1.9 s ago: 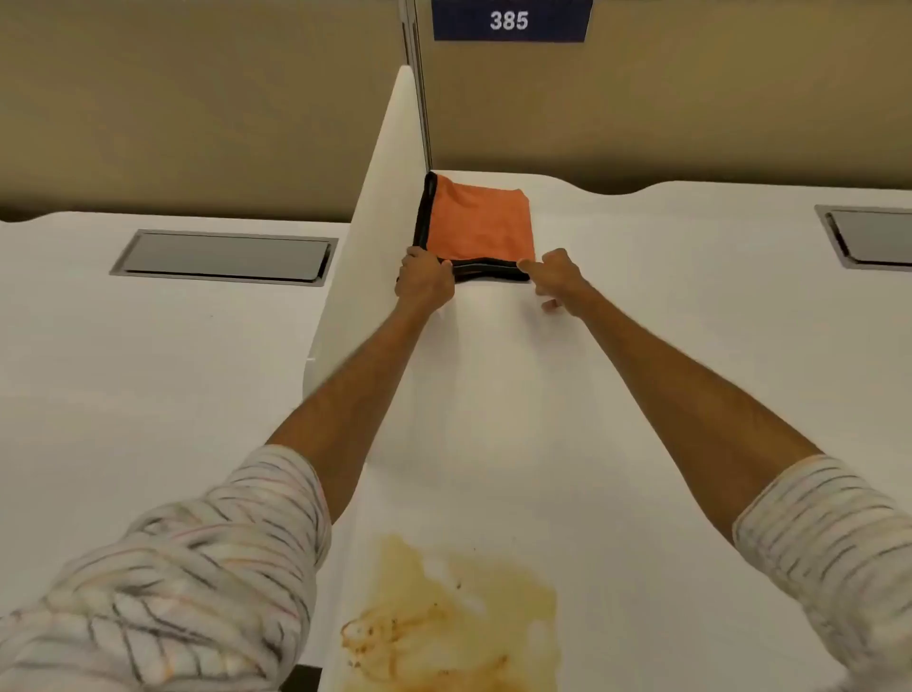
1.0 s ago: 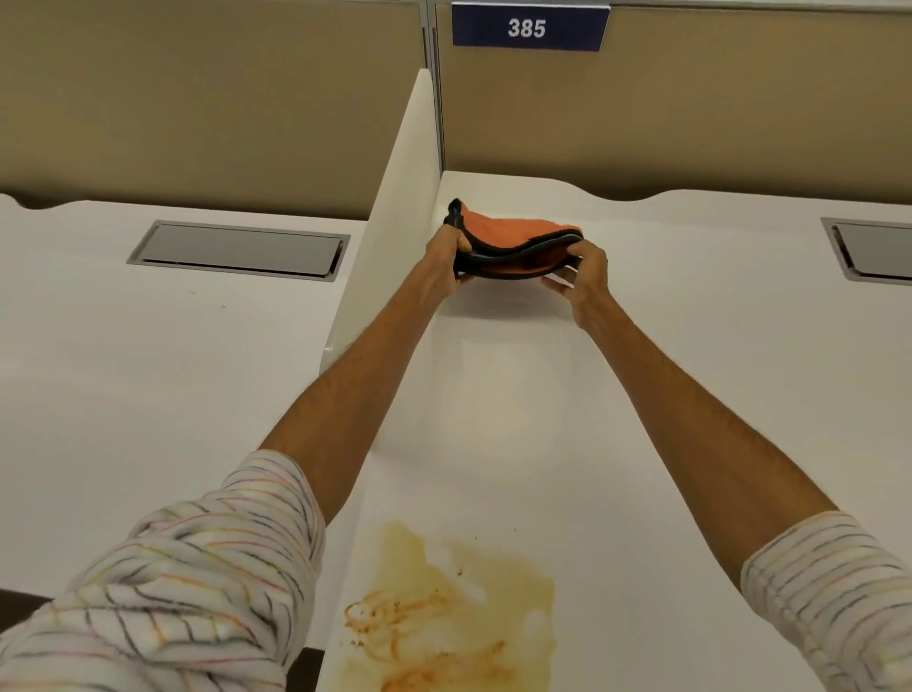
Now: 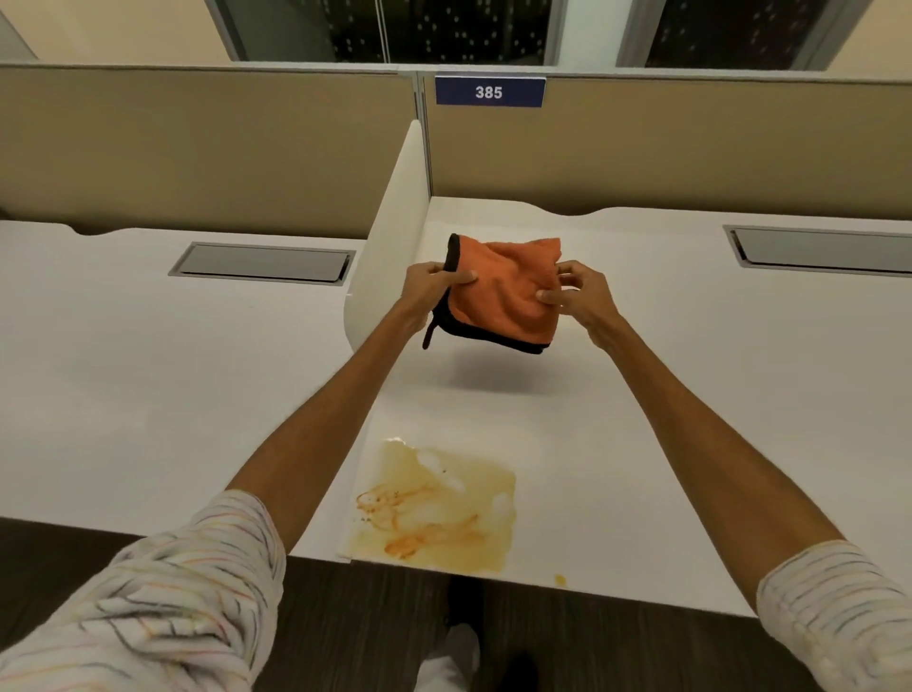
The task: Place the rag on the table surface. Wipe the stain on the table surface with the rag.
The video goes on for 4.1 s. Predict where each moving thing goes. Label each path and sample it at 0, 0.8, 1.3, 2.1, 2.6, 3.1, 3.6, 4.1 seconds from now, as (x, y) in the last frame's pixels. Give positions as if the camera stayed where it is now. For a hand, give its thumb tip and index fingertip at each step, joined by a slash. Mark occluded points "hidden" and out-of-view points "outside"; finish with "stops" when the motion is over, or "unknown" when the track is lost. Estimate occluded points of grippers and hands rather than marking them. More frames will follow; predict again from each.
orange rag with black trim: (500, 293) (504, 389) (474, 417) (475, 404) (455, 388) (469, 391) (465, 419) (434, 434)
left hand: (479, 271)/(461, 278) (453, 378)/(451, 335) (438, 401)/(405, 363) (521, 421)/(503, 379) (503, 405)/(483, 362) (516, 409)/(496, 367) (521, 434)/(489, 390) (488, 455)/(457, 405)
right hand: (536, 293)/(549, 278) (557, 385)/(563, 360) (525, 415)/(530, 404) (551, 434)/(581, 405) stops

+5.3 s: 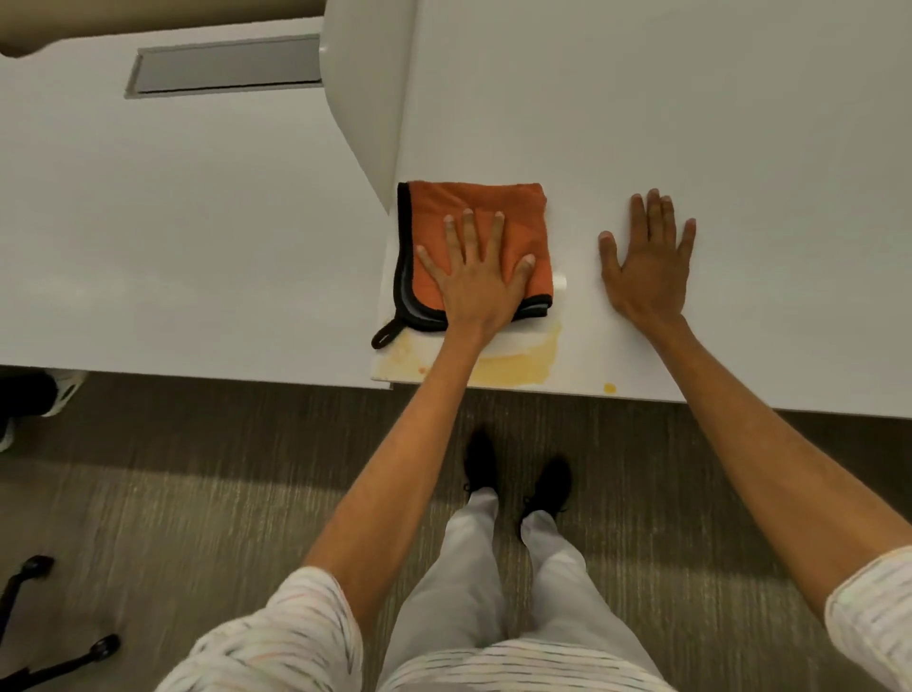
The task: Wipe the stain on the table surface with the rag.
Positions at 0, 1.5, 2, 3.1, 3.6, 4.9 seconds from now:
orange rag with black trim: (473, 253) (527, 312) (522, 308) (487, 296) (495, 298) (471, 322)
left hand: (528, 260)/(495, 216) (585, 340)/(556, 285) (582, 336)/(548, 281) (537, 315)/(511, 268) (546, 319)/(528, 271) (541, 358)/(501, 303)
right hand: (612, 236)/(646, 198) (638, 235)/(645, 197) (645, 235)/(643, 198) (643, 233)/(641, 200) (638, 236)/(643, 200) (618, 246)/(640, 205)

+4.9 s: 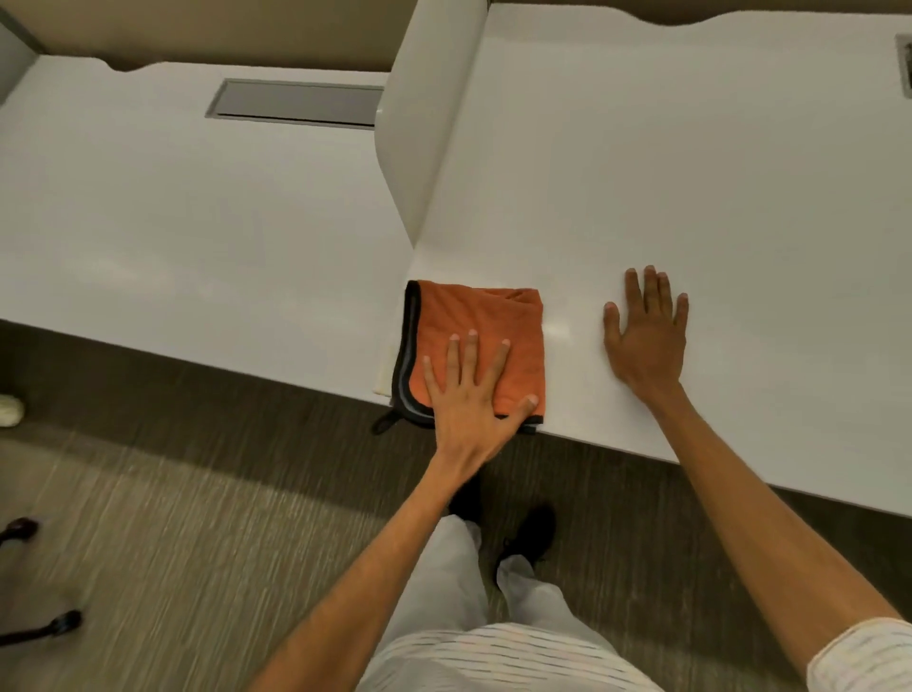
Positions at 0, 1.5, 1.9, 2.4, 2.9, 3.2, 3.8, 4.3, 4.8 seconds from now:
orange rag with black trim: (472, 354) (434, 334) (423, 342) (490, 297) (479, 316) (458, 294) (476, 298) (453, 339) (452, 307)
left hand: (530, 397)/(501, 342) (472, 355)/(466, 313) (464, 358)/(456, 316) (528, 311)/(530, 278) (521, 330)/(520, 294) (499, 309)/(484, 272) (532, 325)/(512, 281) (484, 360)/(487, 325) (490, 332)/(485, 293)
right hand: (614, 307)/(639, 273) (582, 310)/(600, 281) stops

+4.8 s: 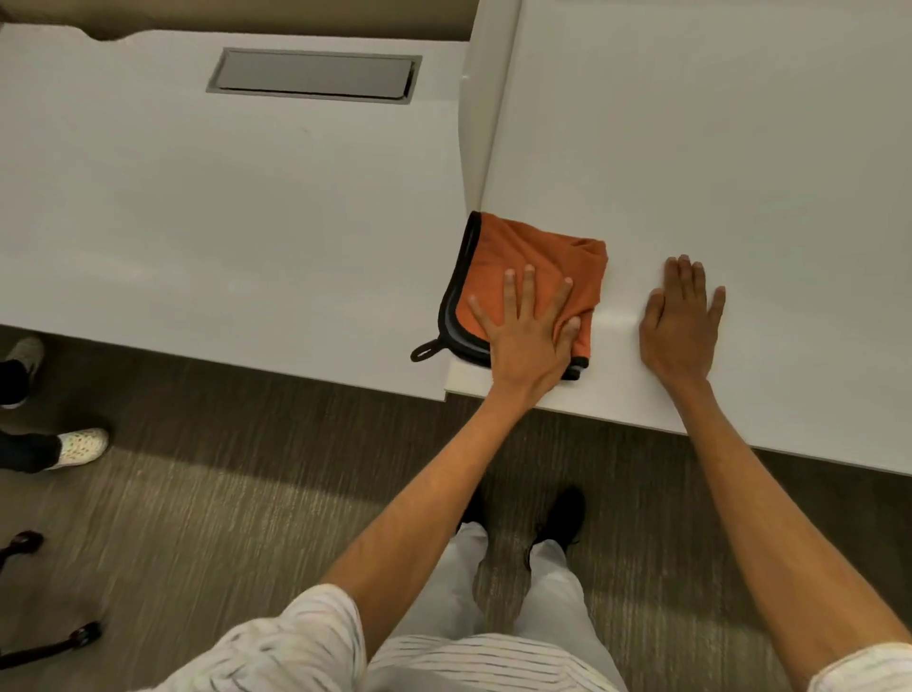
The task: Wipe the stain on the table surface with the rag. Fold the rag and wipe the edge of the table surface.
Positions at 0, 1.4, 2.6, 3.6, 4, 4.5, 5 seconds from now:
orange rag with black trim: (526, 295) (552, 315) (532, 311) (569, 206) (535, 336) (497, 332) (482, 342)
left hand: (571, 321)/(561, 279) (547, 274)/(536, 248) (541, 285)/(553, 232) (543, 242)/(543, 215) (556, 365)/(546, 340) (463, 331)/(442, 305) (462, 358)/(419, 356)
right hand: (664, 293)/(681, 263) (665, 294)/(681, 264) (666, 293)/(683, 262) (664, 293)/(681, 263) (665, 294)/(681, 264) (615, 301)/(637, 273) (502, 300)/(537, 273)

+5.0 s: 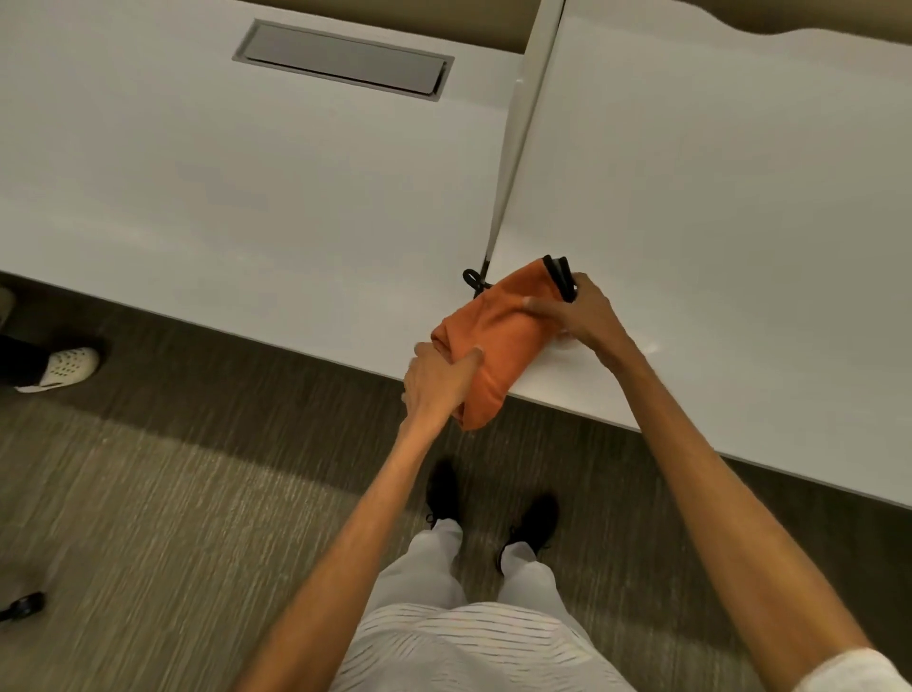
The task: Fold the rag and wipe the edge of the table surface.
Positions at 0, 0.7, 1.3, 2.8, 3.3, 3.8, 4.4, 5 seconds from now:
orange rag with black trim: (499, 335) (544, 326) (531, 328) hidden hidden (480, 327) (462, 303) (461, 387)
left hand: (480, 348)/(435, 343) (482, 322)/(471, 295) (553, 350)/(556, 291) unknown
right hand: (524, 296)/(556, 276) (578, 342)/(589, 333) (569, 303)/(588, 297) unknown

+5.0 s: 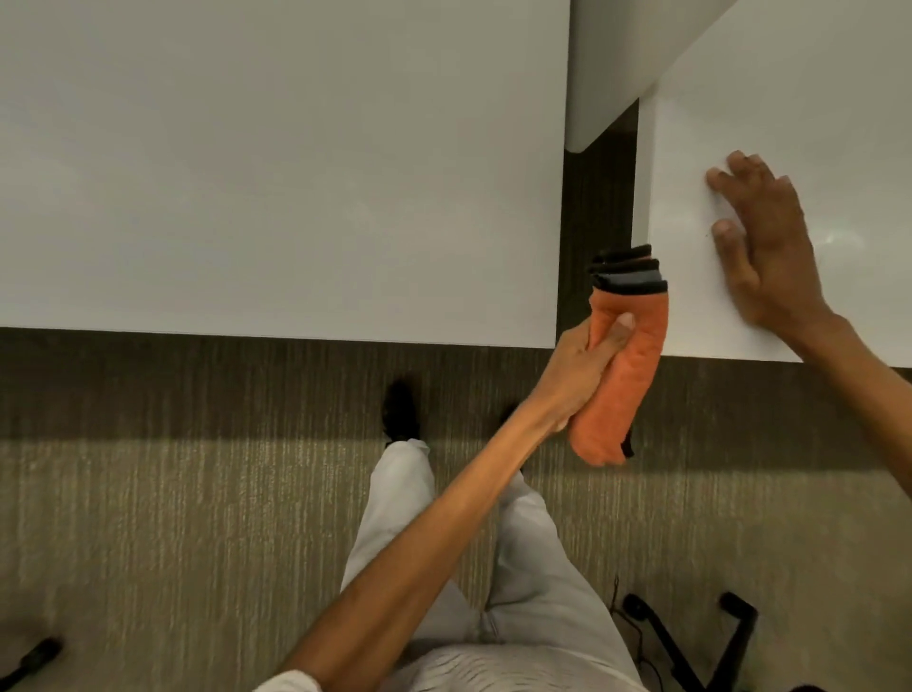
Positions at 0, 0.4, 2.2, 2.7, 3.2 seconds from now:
orange rag with black trim: (624, 357) (630, 260) hidden (601, 347) (614, 310)
left hand: (625, 324)/(637, 329) (632, 226)/(641, 236) unknown

